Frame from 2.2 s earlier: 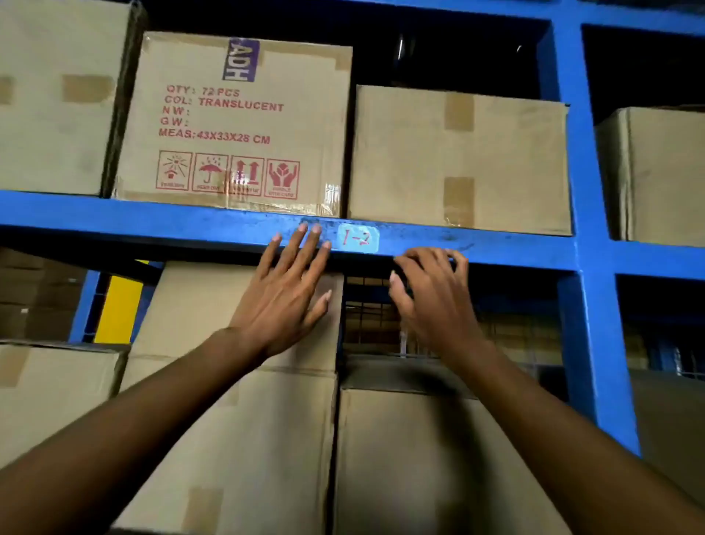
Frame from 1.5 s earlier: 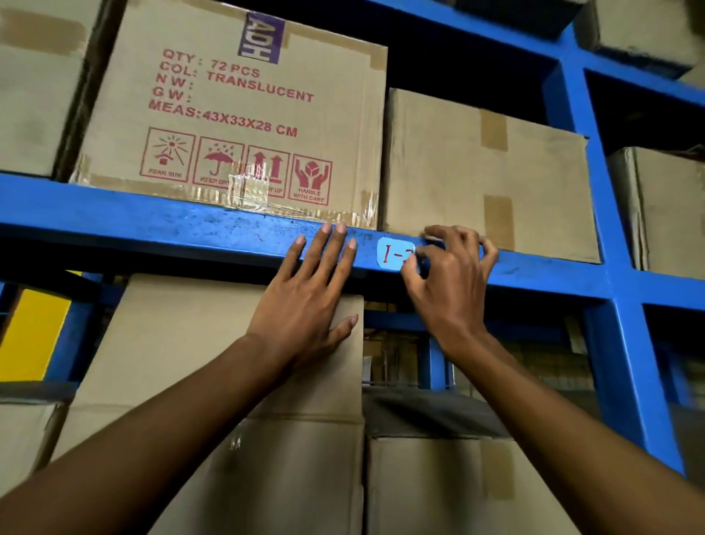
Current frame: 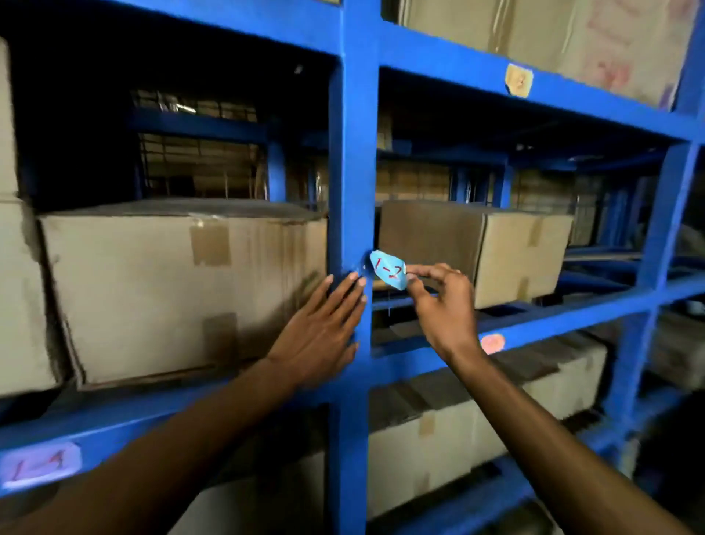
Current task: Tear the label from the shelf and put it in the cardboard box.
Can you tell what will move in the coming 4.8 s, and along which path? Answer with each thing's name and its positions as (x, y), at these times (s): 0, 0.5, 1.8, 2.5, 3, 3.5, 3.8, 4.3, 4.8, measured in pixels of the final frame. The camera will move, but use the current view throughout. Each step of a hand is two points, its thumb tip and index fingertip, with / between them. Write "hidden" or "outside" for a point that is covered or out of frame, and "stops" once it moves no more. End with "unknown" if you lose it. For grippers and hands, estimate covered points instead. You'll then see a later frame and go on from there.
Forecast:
light blue 1-2 label: (389, 269) (376, 489) outside stops
purple 1-4 label: (41, 464) (41, 464) (41, 464) (41, 464) (29, 473) (21, 476) outside (322, 457) outside
left hand: (355, 344)/(357, 297) (360, 514)/(366, 457) outside/(364, 524) outside outside outside outside (235, 497)/(254, 420) outside/(368, 469)
right hand: (410, 278)/(401, 270) (411, 492)/(405, 485) outside (95, 473)/(111, 445) (58, 487)/(75, 456) (61, 461)/(69, 461) (36, 494)/(23, 502) (344, 456)/(339, 460) outside

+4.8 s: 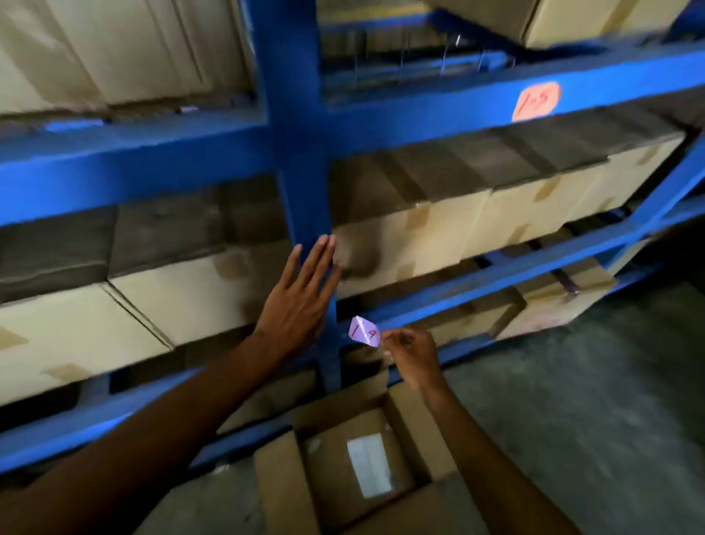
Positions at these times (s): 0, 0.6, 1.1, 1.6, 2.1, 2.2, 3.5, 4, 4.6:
purple 1-4 label: (365, 331) (379, 393) (389, 435) (396, 441) (395, 430) stops
left hand: (315, 318)/(332, 257) (315, 337)/(339, 289) (318, 338)/(342, 291) (322, 341)/(341, 292) (331, 348)/(344, 294) (342, 333)/(355, 283) unknown
right hand: (387, 341)/(380, 348) (382, 427)/(386, 430) (387, 432)/(389, 427) (390, 430)/(390, 424) (418, 395)/(416, 401) (423, 365)/(419, 366) unknown

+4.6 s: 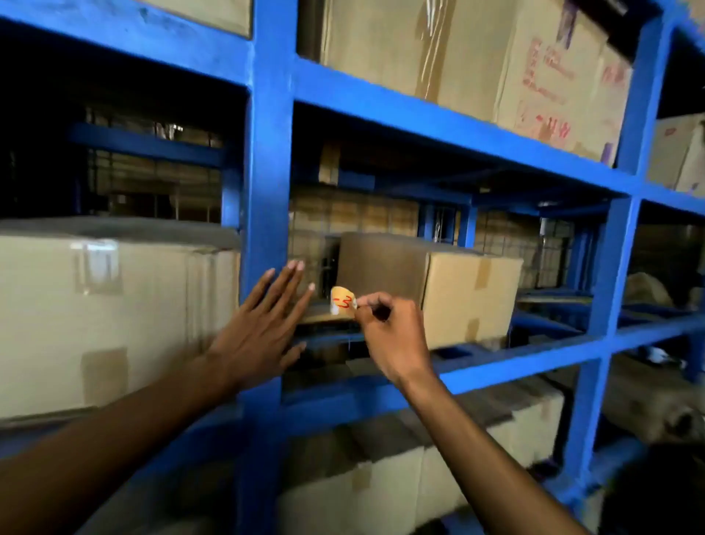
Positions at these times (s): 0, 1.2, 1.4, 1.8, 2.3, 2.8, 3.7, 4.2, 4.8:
pale orange 1-3 label: (343, 300) outside stops
salmon pink 1-5 label: (425, 400) (425, 400) (425, 400) (425, 400) (425, 400) (420, 409) outside outside outside
left hand: (309, 341)/(307, 284) outside outside outside/(310, 534) (321, 494)/(335, 412) (321, 499)/(336, 412) outside outside outside
right hand: (359, 307)/(349, 309) outside outside outside (448, 421)/(447, 417) (416, 407)/(420, 424) outside outside outside

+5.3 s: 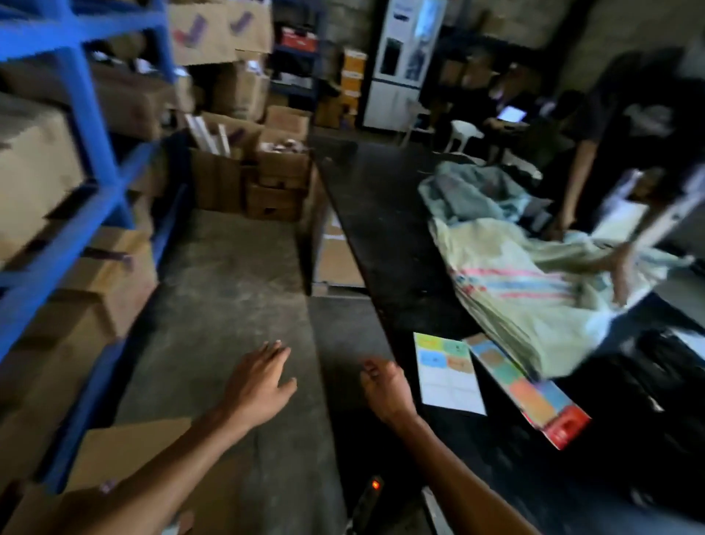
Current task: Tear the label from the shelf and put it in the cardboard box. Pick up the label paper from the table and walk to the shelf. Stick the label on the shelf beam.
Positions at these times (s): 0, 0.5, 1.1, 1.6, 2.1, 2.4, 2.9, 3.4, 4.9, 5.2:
white label sheet: (448, 374) (456, 369) (452, 359) (406, 271) (249, 250) (4, 283) hidden hidden hidden hidden
lime green 1-2 label: (428, 342) (428, 342) (429, 334) (368, 237) (171, 183) outside hidden hidden hidden hidden
blue 1-4 label: (433, 360) (433, 360) (430, 348) (373, 259) (193, 231) outside hidden hidden hidden hidden
left hand: (297, 373)/(288, 339) (429, 375)/(410, 356) (418, 367)/(418, 366) (373, 288)/(371, 292) (207, 236)/(196, 218) outside unknown
right hand: (366, 377)/(360, 371) (462, 398)/(466, 382) (466, 390)/(465, 379) (421, 283)/(414, 273) (295, 231)/(279, 229) (110, 211)/(95, 200) unknown

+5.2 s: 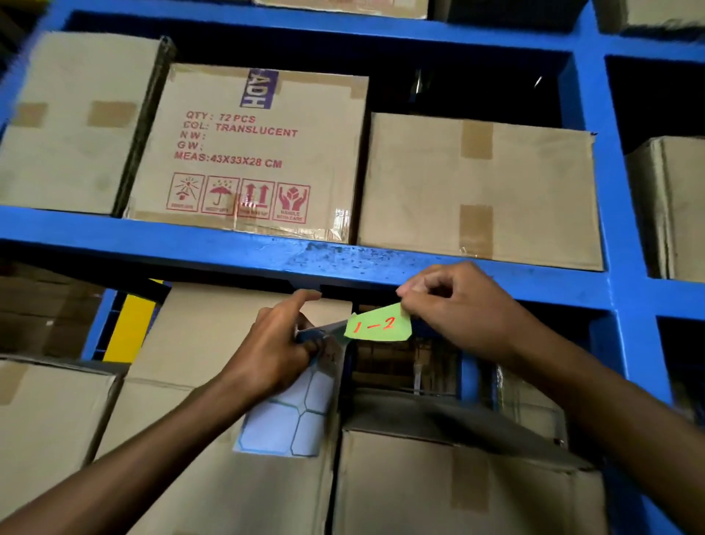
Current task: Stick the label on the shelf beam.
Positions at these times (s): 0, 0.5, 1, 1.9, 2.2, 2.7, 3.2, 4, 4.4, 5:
white label sheet: (295, 395) (273, 367) (275, 357) (284, 363) (284, 363) (279, 360) (282, 344) (282, 376) (283, 378) (340, 418)
lime green 1-2 label: (379, 325) (354, 257) (345, 260) (352, 263) stops
blue 1-4 label: (314, 333) (282, 320) hidden hidden hidden hidden hidden hidden hidden (327, 375)
left hand: (322, 338)/(328, 291) (303, 327)/(301, 241) (303, 322)/(327, 242) (308, 326)/(335, 252) (306, 328)/(333, 253) (304, 323)/(335, 253) (300, 320)/(337, 242) (305, 337)/(331, 257) (309, 343)/(329, 261) (335, 359)/(332, 295)
right hand: (397, 296)/(413, 322) (378, 250)/(373, 258) (369, 252)/(364, 261) (374, 250)/(372, 258) (376, 251)/(374, 257) (370, 255)/(374, 258) (374, 262)/(357, 234) (391, 314)/(372, 264) (380, 315)/(366, 267) (355, 370)/(357, 349)

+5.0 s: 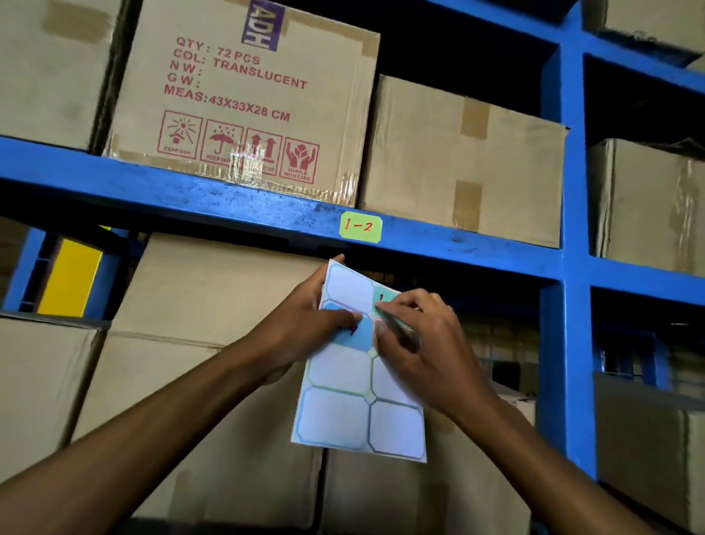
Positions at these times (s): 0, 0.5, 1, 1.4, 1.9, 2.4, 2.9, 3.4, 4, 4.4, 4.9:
white label sheet: (362, 364) (388, 409) (386, 522) outside outside outside outside outside outside outside outside
blue 1-4 label: (349, 328) (376, 378) (360, 460) outside outside outside outside outside outside outside outside
left hand: (359, 314)/(352, 256) (368, 331)/(390, 319) (342, 415)/(356, 382) (296, 500)/(304, 460) outside outside outside outside outside outside outside
right hand: (380, 324)/(375, 306) (406, 383)/(408, 362) (395, 487)/(401, 465) outside outside outside outside outside outside outside outside

